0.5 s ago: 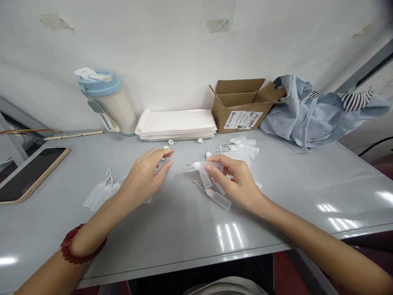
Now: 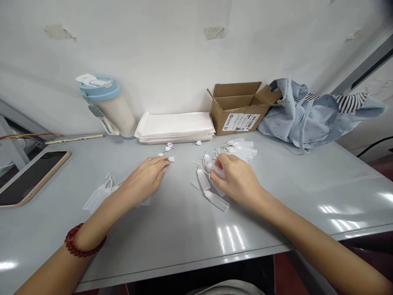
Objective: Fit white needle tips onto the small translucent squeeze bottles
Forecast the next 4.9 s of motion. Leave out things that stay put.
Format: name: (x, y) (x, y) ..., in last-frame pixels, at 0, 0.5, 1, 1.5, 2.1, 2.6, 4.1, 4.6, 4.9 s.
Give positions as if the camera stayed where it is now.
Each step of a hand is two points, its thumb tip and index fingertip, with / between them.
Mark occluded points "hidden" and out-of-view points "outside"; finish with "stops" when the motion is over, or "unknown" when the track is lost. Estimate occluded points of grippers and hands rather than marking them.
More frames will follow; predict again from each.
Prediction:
translucent squeeze bottle: hidden hidden hidden hidden (146, 194) (167, 196) (196, 186) stops
white needle tip: hidden (163, 167) (165, 170) (160, 162) (157, 159) (156, 157) (184, 180) (185, 183) (184, 179)
left hand: (166, 169)/(171, 164) (165, 168)/(170, 167) (166, 170)/(171, 170) (162, 162)/(162, 157) (160, 162)/(158, 158) (160, 159)/(158, 155) (187, 178)/(188, 186) (186, 185)/(193, 183) (188, 179)/(192, 177)
right hand: (216, 170)/(218, 170) (214, 171)/(218, 176) (187, 220)/(183, 206) (203, 194)/(205, 196) (167, 200)/(167, 197) (164, 197)/(166, 194) (199, 187)/(192, 185) (192, 185)/(196, 182) (195, 185)/(196, 185)

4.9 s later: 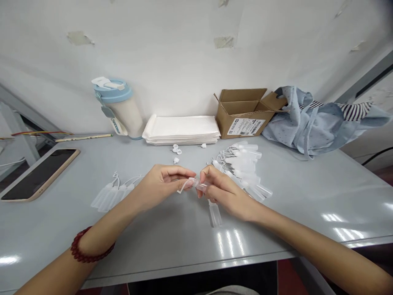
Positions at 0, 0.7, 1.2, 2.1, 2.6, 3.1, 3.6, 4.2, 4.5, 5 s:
left hand: (195, 180)/(199, 179) (198, 187)/(198, 187) (199, 191)/(200, 189) (198, 180)/(197, 186) (199, 186)/(199, 187) (194, 176)/(183, 193) (196, 180)/(190, 194) (198, 187)/(189, 200) (197, 190)/(195, 192) (194, 177)/(184, 203)
right hand: (202, 187)/(203, 186) (204, 191)/(202, 189) (205, 195)/(203, 192) (205, 194)/(203, 191) (198, 185)/(208, 185) (199, 187)/(197, 179) (201, 175)/(205, 184) (203, 176)/(208, 186) (201, 174)/(211, 185) (201, 190)/(196, 179)

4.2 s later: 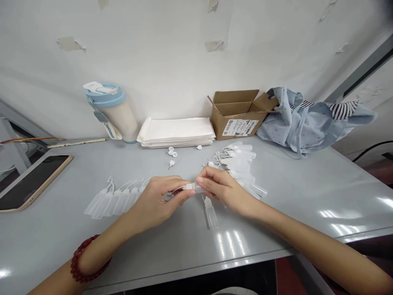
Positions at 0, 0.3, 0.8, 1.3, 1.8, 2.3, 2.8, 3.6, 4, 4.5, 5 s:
translucent squeeze bottle: (200, 188) (200, 188) (196, 186) (197, 187) (207, 196) (198, 187) (201, 186) hidden hidden (202, 188) (202, 188)
white needle tip: (190, 187) (190, 187) (187, 185) (188, 187) (197, 198) (189, 189) (192, 186) hidden hidden (197, 180) (197, 180)
translucent squeeze bottle: hidden hidden hidden hidden (140, 199) (140, 199) (140, 199) (140, 199) (140, 199) (141, 197) (172, 195)
white needle tip: (171, 163) (171, 163) (171, 163) (171, 163) (171, 163) (171, 163) (173, 163) (160, 160) (152, 159) (148, 155) (154, 161)
left hand: (192, 189)/(184, 203) (192, 192)/(191, 195) (188, 179)/(179, 207) (191, 189)/(175, 212) (197, 202)/(185, 214) (176, 177)/(182, 176) (172, 177)/(179, 170) (168, 175)/(173, 176) (156, 161)/(153, 158) (154, 156)/(150, 155) (161, 161)/(158, 161)
right hand: (197, 178)/(203, 188) (196, 177)/(206, 187) (195, 192)/(190, 181) (196, 186)/(197, 199) (196, 186)/(205, 205) (196, 174)/(207, 192) (197, 184)/(200, 184) (204, 183)/(201, 189) (185, 189)/(188, 188) (144, 208)/(142, 204) (171, 201)/(173, 203)

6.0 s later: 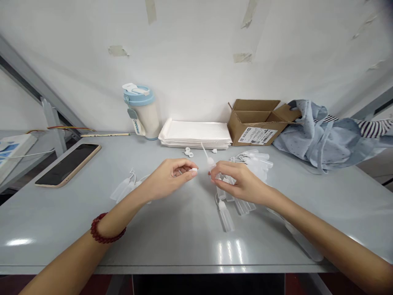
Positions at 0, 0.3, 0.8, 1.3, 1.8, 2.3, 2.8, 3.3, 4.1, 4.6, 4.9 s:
translucent squeeze bottle: (213, 169) (218, 177) (223, 189) (222, 187) (223, 186) (224, 190) (223, 191) (225, 192) (226, 192) (229, 194) (224, 181)
white needle tip: (194, 170) (203, 175) (211, 185) (212, 185) (213, 185) (214, 189) (214, 190) (217, 191) (219, 191) (220, 193) (213, 184)
left hand: (198, 172)/(199, 174) (204, 176)/(208, 178) (212, 185)/(214, 190) (214, 187)/(214, 193) (214, 186)/(208, 201) (212, 189)/(201, 204) (211, 192)/(216, 193) (213, 193)/(219, 194) (214, 195)/(219, 197) (215, 198)/(219, 198) (214, 185)/(213, 196)
right hand: (217, 180)/(215, 184) (226, 186)/(233, 185) (228, 195)/(232, 191) (222, 187)/(217, 185) (222, 187)/(217, 187) (219, 191)/(216, 189) (220, 185)/(218, 191) (221, 182)/(222, 193) (221, 190)/(223, 194) (222, 180)/(230, 194) (223, 182)/(220, 183)

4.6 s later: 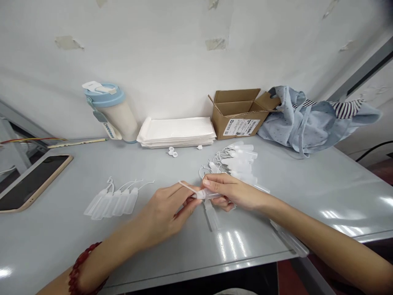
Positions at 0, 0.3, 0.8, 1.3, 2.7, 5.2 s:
translucent squeeze bottle: (211, 194) (205, 180) (204, 183) (207, 186) (208, 185) hidden
white needle tip: (200, 195) (192, 185) (195, 188) (196, 193) (196, 191) hidden
left hand: (197, 200)/(201, 199) (195, 186)/(195, 197) (196, 193)/(197, 193) (200, 196)/(189, 217) (198, 195)/(186, 209) unknown
right hand: (202, 180)/(213, 193) (204, 182)/(202, 182) (206, 176)/(205, 185) (206, 184)/(200, 186) (205, 191)/(204, 188) (180, 183)/(184, 183)

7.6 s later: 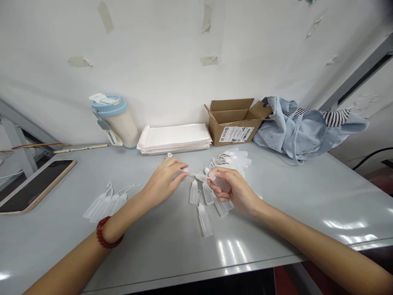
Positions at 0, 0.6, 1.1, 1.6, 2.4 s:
translucent squeeze bottle: (219, 181) (222, 189) (215, 194) (214, 197) (216, 198)
white needle tip: (185, 170) (198, 182) (203, 189) (203, 195) (207, 196)
left hand: (188, 172)/(190, 169) (203, 185)/(206, 179) (204, 192)/(211, 187) (201, 197)/(211, 194) (202, 195)/(208, 195)
right hand: (213, 173)/(212, 183) (213, 180)/(213, 193) (210, 187)/(212, 196) (207, 193)/(208, 197) (207, 187)/(213, 198)

